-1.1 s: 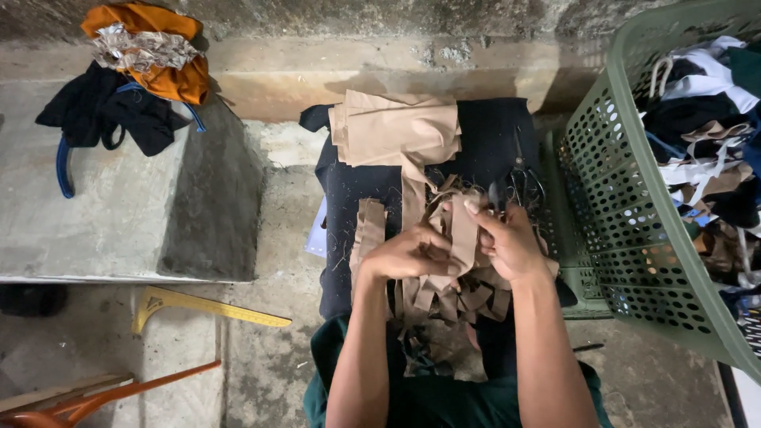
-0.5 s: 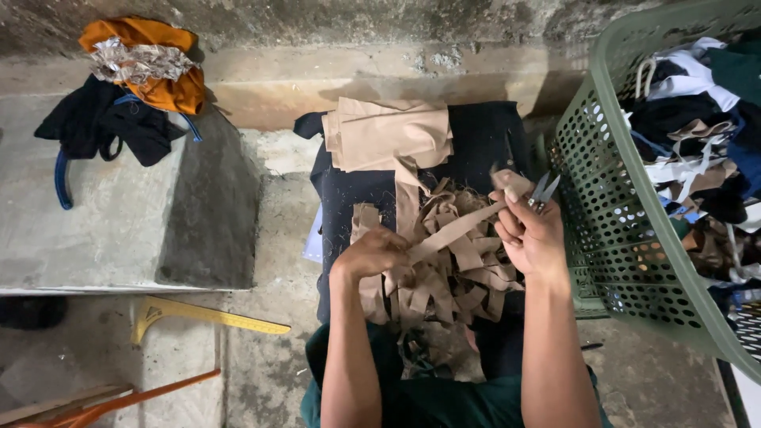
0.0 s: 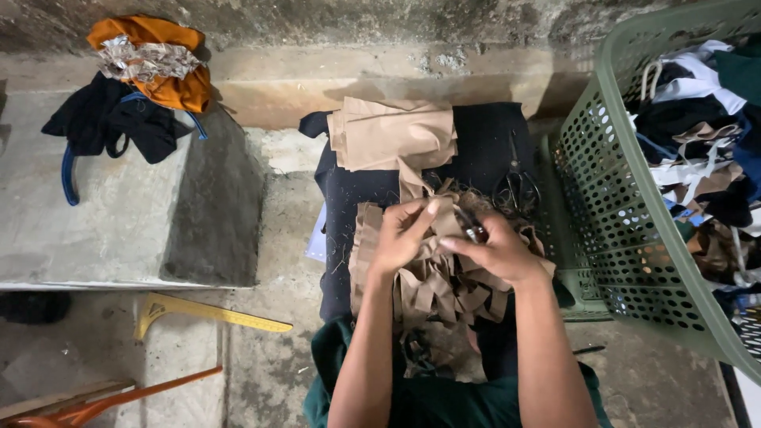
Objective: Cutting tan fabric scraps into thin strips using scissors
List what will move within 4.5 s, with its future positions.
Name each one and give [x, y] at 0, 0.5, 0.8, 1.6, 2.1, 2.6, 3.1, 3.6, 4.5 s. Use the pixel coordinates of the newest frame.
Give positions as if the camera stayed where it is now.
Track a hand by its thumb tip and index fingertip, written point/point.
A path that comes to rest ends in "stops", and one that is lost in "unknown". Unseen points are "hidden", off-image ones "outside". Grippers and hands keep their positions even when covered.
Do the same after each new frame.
small metal thread snips: [470, 225] [486, 214] [483, 213] [482, 212] [482, 212] [482, 213] [480, 216] [475, 218] [472, 215]
left hand: [440, 203]/[443, 227] [447, 225]/[444, 240] [444, 223]/[442, 235] [440, 211]/[446, 218] [439, 209]/[448, 206] [444, 214]/[446, 210] [441, 212]/[444, 209] [440, 211]/[440, 209] [437, 207]/[437, 198]
right hand: [432, 242]/[450, 241] [458, 217]/[459, 216] [444, 220]/[448, 214] [456, 212]/[454, 223] [440, 218]/[448, 205] [443, 222]/[447, 210] [446, 220]/[447, 213] [443, 221]/[447, 215] [435, 213]/[440, 210]

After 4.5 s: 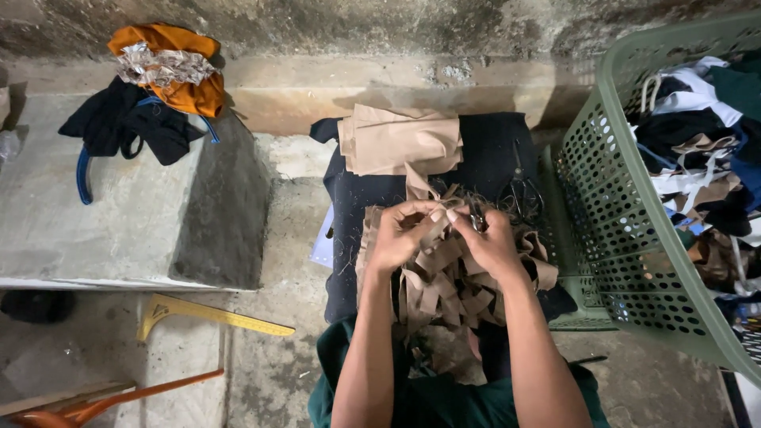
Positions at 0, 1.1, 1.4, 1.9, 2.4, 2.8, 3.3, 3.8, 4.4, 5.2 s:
small metal thread snips: [477, 219] [474, 218] [472, 219] [475, 218] [477, 217] [477, 216] [463, 217] [451, 228] [451, 225] [457, 223]
tan fabric strip: [444, 216] [439, 212] [442, 212] [441, 212] [439, 208] [438, 208] [425, 204] [424, 201] [428, 204] [432, 206]
left hand: [444, 210]/[444, 201] [438, 213]/[434, 195] [441, 215]/[436, 195] [442, 212]/[435, 194] [441, 211]/[435, 195] [441, 212]/[435, 195] [430, 205]/[421, 186] [423, 201]/[417, 188] [431, 204]/[426, 188] [437, 202]/[428, 187]
right hand: [441, 217]/[446, 214] [446, 216]/[448, 218] [440, 218]/[443, 218] [440, 215]/[444, 217] [445, 215]/[448, 215] [443, 217]/[448, 213] [463, 203]/[456, 226] [445, 208]/[437, 236] [448, 209]/[440, 229] [453, 199]/[448, 239]

